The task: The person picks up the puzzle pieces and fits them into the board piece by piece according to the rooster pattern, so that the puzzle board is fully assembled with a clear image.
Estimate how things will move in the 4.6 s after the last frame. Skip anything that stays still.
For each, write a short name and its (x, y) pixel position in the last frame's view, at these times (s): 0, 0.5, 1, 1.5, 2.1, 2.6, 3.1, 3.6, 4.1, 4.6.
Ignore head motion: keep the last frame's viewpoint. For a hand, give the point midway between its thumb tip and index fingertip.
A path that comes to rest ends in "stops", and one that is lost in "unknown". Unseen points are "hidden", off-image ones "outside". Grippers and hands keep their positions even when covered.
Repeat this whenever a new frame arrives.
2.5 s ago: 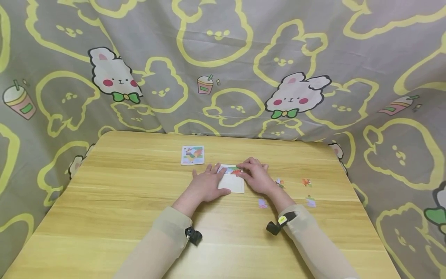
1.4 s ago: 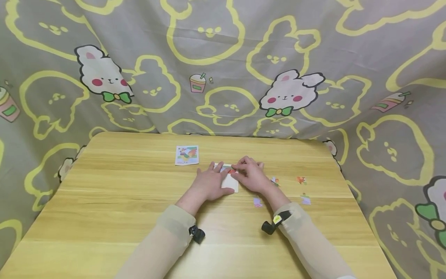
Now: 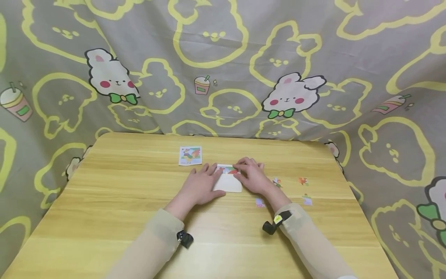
blue and yellow-green puzzle piece: hidden hidden hidden (257, 179) (258, 179) (257, 180) (252, 176) (244, 176) (233, 178) (223, 177)
right hand: (234, 171) (233, 171) (239, 170) (258, 172) (260, 181) (259, 182) (254, 178) (246, 176) (234, 177) (224, 176)

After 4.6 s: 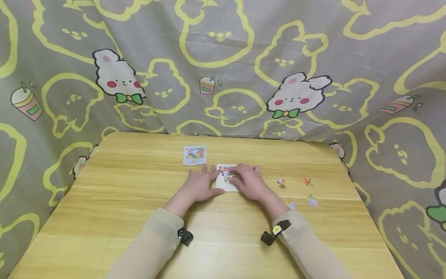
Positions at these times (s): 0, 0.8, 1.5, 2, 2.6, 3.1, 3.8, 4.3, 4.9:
right hand: (229, 176) (222, 177) (223, 177) (222, 177) (224, 177) (224, 176) (238, 177) (258, 180) (278, 183)

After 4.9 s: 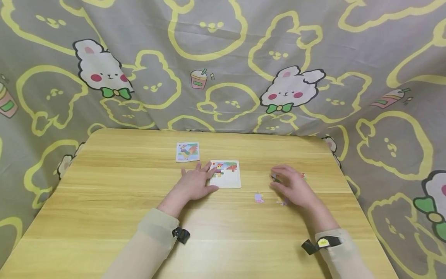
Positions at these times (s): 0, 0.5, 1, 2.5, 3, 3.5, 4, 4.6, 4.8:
green, white and orange puzzle piece: (275, 177) (276, 178) (277, 178) (278, 176) (275, 176) (272, 175) (270, 175) (251, 173) (242, 174)
right hand: (272, 178) (278, 180) (279, 181) (280, 177) (278, 176) (274, 176) (273, 176) (253, 175) (244, 174)

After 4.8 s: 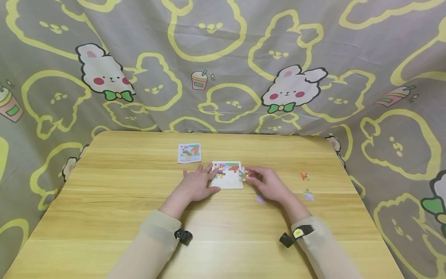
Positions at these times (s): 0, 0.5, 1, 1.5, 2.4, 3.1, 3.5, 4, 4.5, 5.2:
green, white and orange puzzle piece: (243, 174) (227, 173) stops
right hand: (246, 175) (231, 174) (229, 173) (227, 173) (226, 174) (226, 174) (227, 173) (226, 174) (225, 175) (231, 175)

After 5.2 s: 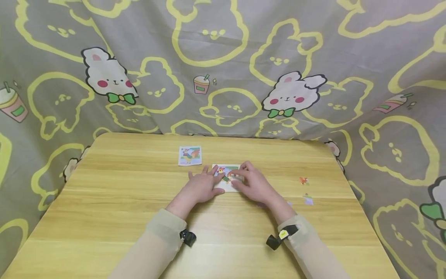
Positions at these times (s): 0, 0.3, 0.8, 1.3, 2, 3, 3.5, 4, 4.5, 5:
orange-red puzzle piece: (305, 181) (305, 181) (305, 181) (305, 181) (305, 181) (305, 182) (302, 177) (301, 174) (296, 174) (286, 174)
right hand: (231, 178) (242, 180) (267, 182) (287, 181) (304, 181) (307, 184) (306, 178) (304, 176) (298, 177) (287, 177)

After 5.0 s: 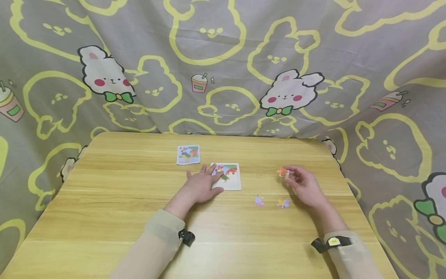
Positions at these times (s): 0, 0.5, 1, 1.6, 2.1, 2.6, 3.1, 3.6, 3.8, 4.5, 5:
orange-red puzzle piece: (284, 172) (270, 173) (256, 174) (240, 175) (233, 175) stops
right hand: (285, 175) (274, 176) (258, 176) (242, 177) (234, 176) stops

